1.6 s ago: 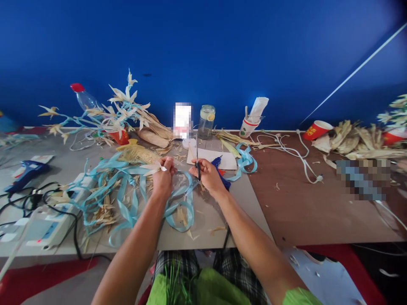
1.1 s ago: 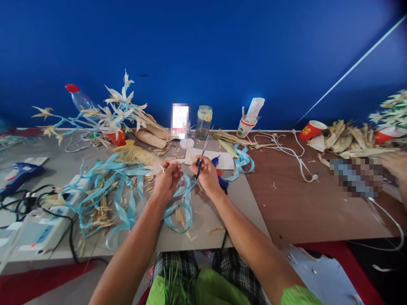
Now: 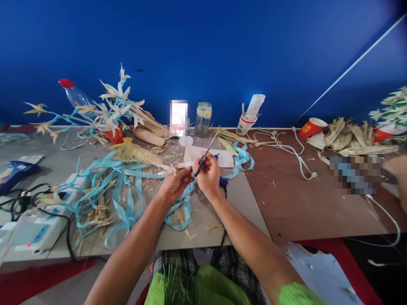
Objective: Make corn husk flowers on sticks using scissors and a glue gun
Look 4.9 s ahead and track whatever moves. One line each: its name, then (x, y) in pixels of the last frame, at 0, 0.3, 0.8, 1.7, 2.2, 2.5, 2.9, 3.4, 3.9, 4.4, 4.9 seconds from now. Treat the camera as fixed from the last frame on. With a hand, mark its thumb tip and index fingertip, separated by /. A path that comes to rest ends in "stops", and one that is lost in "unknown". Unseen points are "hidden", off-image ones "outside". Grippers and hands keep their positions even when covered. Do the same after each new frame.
black-handled scissors: (205, 157) (210, 156) (215, 155) (208, 155) (214, 154) (201, 157) (196, 166) (191, 170) (190, 180) stops
corn husk flower: (174, 170) (175, 170) (159, 168) (172, 171) (176, 172) (171, 170) (170, 170) (168, 169) (170, 173) (176, 174) (188, 172)
left hand: (193, 168)/(190, 170) (194, 169)/(189, 172) (170, 156)/(170, 163) (187, 164)/(185, 167) (191, 166)/(188, 171) (184, 163)/(182, 165) (183, 162)/(179, 162) (183, 163)/(180, 163) (185, 164)/(185, 165) (189, 167)/(188, 164) unknown
right hand: (194, 163)/(201, 154) (201, 159)/(207, 151) (205, 156)/(212, 148) (197, 160)/(203, 151) (206, 155)/(212, 148) (198, 165)/(201, 157) (198, 173)/(201, 157) (194, 177)/(191, 164) (191, 164)/(190, 159) (196, 161)/(193, 160) (192, 165)/(191, 168)

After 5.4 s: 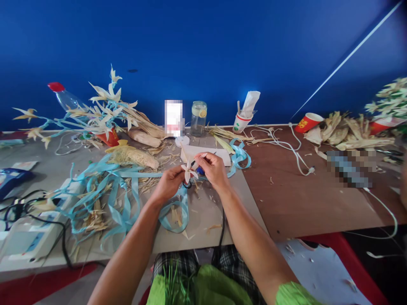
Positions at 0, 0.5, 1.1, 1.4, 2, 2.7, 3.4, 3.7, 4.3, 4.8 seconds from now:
corn husk flower: (189, 170) (193, 176) (195, 180) (195, 180) (192, 176) (184, 168) (181, 162) (165, 156) (162, 156) (168, 158)
blue glue gun: (202, 169) (202, 169) (202, 169) (202, 169) (202, 169) (202, 169) (202, 171) (208, 165) (200, 172) (209, 165)
left hand: (190, 173)/(192, 176) (195, 180)/(195, 178) (193, 183)/(193, 185) (192, 182)/(192, 185) (190, 178)/(191, 181) (183, 169)/(185, 174) (179, 168)/(182, 172) (168, 162)/(171, 166) (165, 160)/(170, 163) (170, 162)/(173, 166)
right hand: (195, 158)/(194, 161) (194, 163)/(191, 161) (191, 172)/(188, 164) (191, 172)/(188, 164) (209, 150)/(207, 148) (204, 161)/(205, 158) (212, 178)/(213, 167) (216, 169)/(216, 160) (214, 167)/(200, 169) (203, 173)/(198, 175)

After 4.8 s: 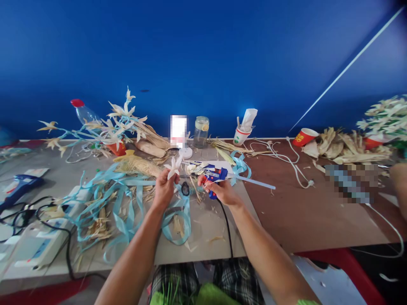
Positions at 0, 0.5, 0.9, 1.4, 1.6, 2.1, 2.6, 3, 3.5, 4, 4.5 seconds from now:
right hand: (206, 184)/(202, 185) (202, 187)/(199, 187) (200, 187)/(197, 188) (198, 189)/(197, 191) (199, 190)/(196, 191) (198, 190)/(196, 191) (206, 181)/(204, 185) (207, 178)/(211, 174) (208, 186)/(212, 180) (215, 172)/(212, 175) (191, 188)/(191, 187)

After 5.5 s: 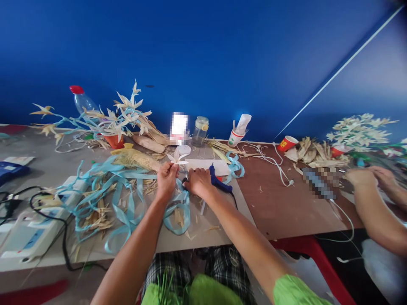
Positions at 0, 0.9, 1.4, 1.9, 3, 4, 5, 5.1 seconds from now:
black-handled scissors: (186, 180) (194, 164) (205, 170) (207, 173) (207, 175) (209, 170) (192, 178) (192, 178)
corn husk flower: (176, 159) (174, 159) (180, 164) (180, 169) (182, 172) (180, 167) (179, 162) (180, 163)
right hand: (186, 181)/(191, 174) (192, 166)/(191, 159) (205, 177)/(198, 169) (211, 182)/(204, 177) (213, 185)/(205, 179) (209, 178)/(205, 174) (195, 181)/(194, 172) (195, 181)/(194, 171)

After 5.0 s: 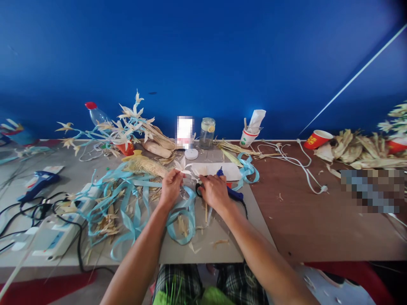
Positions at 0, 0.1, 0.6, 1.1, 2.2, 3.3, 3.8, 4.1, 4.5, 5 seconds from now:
black-handled scissors: (198, 184) (198, 184) (194, 186) (187, 192) (189, 210) stops
corn husk flower: (182, 168) (184, 169) (187, 169) (185, 170) (182, 167) (185, 169) (189, 171) (195, 177) (199, 179) (202, 184)
wooden stick: (206, 211) (206, 211) (206, 211) (206, 211) (206, 211) (199, 212) (212, 183) (219, 188) (222, 185) hidden
left hand: (184, 173)/(184, 178) (184, 174)/(183, 180) (184, 176)/(184, 182) (184, 175)/(184, 178) (181, 173)/(182, 176) (184, 175)/(185, 178) (187, 176)/(187, 179) (191, 180)/(191, 184) (193, 181)/(193, 187) (194, 184)/(198, 185)
right hand: (201, 187)/(200, 177) (201, 188)/(201, 176) (196, 188)/(196, 182) (186, 195)/(188, 188) (199, 181)/(199, 177) (191, 195)/(195, 194) (208, 174)/(206, 165) (210, 170)/(204, 165) (205, 175)/(206, 186) (207, 175)/(204, 177)

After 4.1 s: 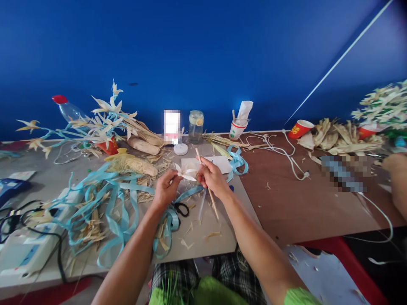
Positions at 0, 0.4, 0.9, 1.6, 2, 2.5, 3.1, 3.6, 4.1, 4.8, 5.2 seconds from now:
corn husk flower: (185, 174) (189, 175) (192, 179) (192, 180) (194, 181) (190, 180) (191, 180) (192, 183) (189, 178) (195, 182) (192, 182)
wooden stick: (207, 184) (209, 181) hidden hidden hidden (225, 180) hidden hidden (225, 180) (222, 183) (219, 182)
left hand: (181, 177)/(181, 180) (182, 178)/(183, 183) (184, 180)/(188, 181) (183, 180)/(188, 180) (184, 182)/(190, 181) (179, 179)/(185, 179) (183, 180)/(187, 181) (184, 182)/(190, 181) (179, 179)/(183, 181) (186, 182)/(191, 183) (184, 180)/(187, 184)
right hand: (199, 165)/(194, 161) (194, 170)/(196, 182) (196, 171)/(194, 172) (193, 173)/(198, 188) (195, 173)/(204, 188) (212, 160)/(213, 180) (194, 171)/(201, 191) (196, 175)/(207, 194) (218, 157)/(211, 172) (197, 174)/(202, 175) (210, 159)/(210, 164)

